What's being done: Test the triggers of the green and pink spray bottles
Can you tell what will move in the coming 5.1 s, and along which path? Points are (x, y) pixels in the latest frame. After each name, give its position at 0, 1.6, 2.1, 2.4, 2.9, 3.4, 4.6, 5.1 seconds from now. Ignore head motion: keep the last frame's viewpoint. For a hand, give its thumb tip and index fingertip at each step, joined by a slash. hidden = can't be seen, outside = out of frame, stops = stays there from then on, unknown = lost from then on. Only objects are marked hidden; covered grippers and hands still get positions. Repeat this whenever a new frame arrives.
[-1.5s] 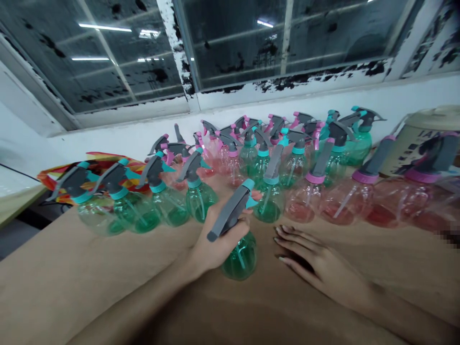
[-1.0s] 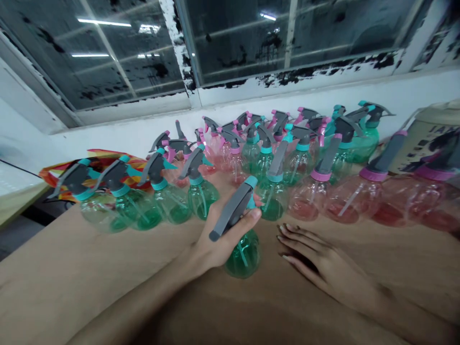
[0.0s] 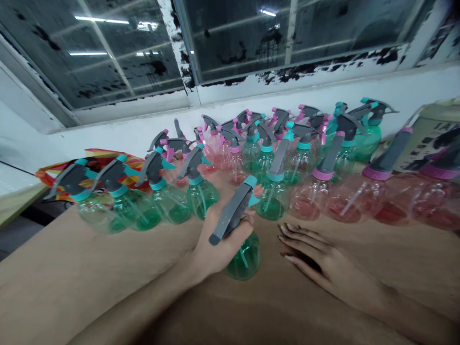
left hand: (247, 219)/(253, 221) (248, 220)/(252, 223) (253, 217)/(258, 204) (256, 217)/(259, 203) (251, 214)/(259, 198) (245, 219)/(254, 211) (257, 220)/(251, 193) (256, 230)/(239, 193)

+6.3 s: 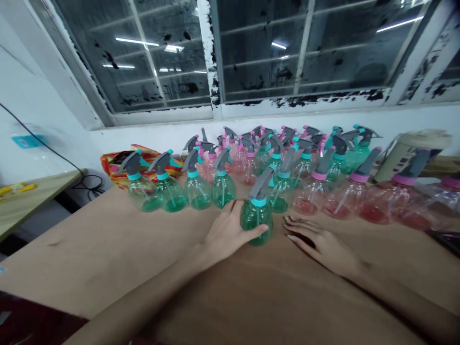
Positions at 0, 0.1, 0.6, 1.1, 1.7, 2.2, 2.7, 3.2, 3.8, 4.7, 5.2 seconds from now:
green spray bottle with grey trigger head: (257, 214) (255, 208) (253, 188) (251, 183) (250, 180) stops
green spray bottle with grey trigger head: (281, 187) (281, 187) (281, 187) (281, 186) (285, 211) (273, 242) (267, 220) stops
left hand: (265, 226)/(249, 204) (265, 219)/(248, 200) (260, 195)/(245, 178) (257, 191)/(244, 176) (277, 220)/(265, 195) (283, 222)/(293, 198) (276, 201)/(280, 197) (277, 198)/(283, 186) (278, 200)/(285, 186) (280, 196)/(280, 199) (279, 197)/(282, 186)
right hand: (295, 240)/(284, 228) (294, 240)/(284, 227) (295, 218)/(291, 209) (275, 186)/(289, 177) (281, 216)/(290, 205) (285, 263)/(286, 235) (304, 238)/(295, 229) (295, 237)/(284, 220) stops

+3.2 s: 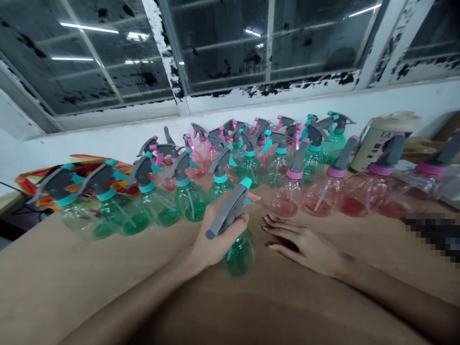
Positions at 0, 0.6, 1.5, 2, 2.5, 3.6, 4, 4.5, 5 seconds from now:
left hand: (246, 215)/(254, 197) (248, 217)/(256, 197) (248, 213)/(250, 216) (248, 214)/(253, 198) (248, 214)/(253, 199) (249, 215)/(255, 202) (249, 216)/(255, 201) (249, 216)/(254, 209) (251, 214)/(252, 208)

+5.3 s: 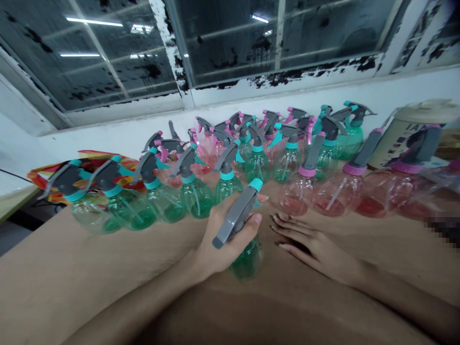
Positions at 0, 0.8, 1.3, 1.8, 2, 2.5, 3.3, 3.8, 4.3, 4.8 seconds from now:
green spray bottle with grey trigger head: (245, 241) (245, 241) (241, 241) (246, 241) (246, 241) (245, 243) (252, 251) (254, 256) (266, 202) (264, 190)
left hand: (259, 215)/(264, 199) (259, 213)/(261, 209) (254, 211)/(258, 205) (259, 215)/(265, 199) (259, 215)/(265, 201) (258, 216)/(260, 217) (276, 234)/(272, 206) (288, 247)/(265, 193) (244, 277)/(247, 244) (247, 284)/(249, 253)
right hand: (286, 248)/(272, 227) (286, 249)/(272, 228) (286, 249)/(272, 229) (287, 248)/(272, 228) (287, 248)/(272, 228) (287, 248)/(272, 229) (288, 248)/(274, 230) (242, 282)/(256, 235) (258, 213)/(278, 195) (255, 198)/(276, 177)

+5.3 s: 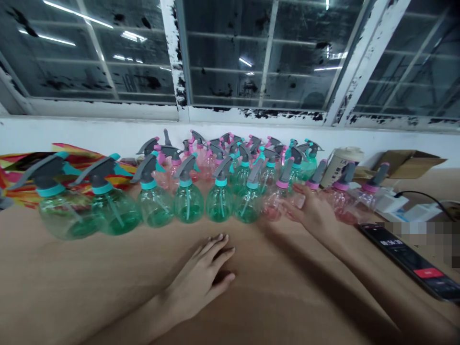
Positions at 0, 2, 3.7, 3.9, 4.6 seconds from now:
pink spray bottle with grey trigger head: (277, 196) hidden (252, 229) (251, 229) hidden
right hand: (282, 199)/(295, 185) (282, 235)/(277, 220) (279, 245)/(269, 229) stops

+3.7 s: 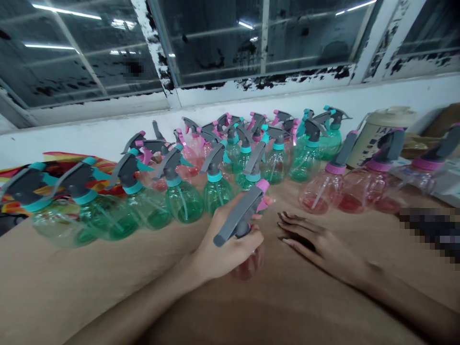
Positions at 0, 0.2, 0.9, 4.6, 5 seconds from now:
left hand: (254, 229)/(265, 226) (253, 226)/(264, 213) unknown

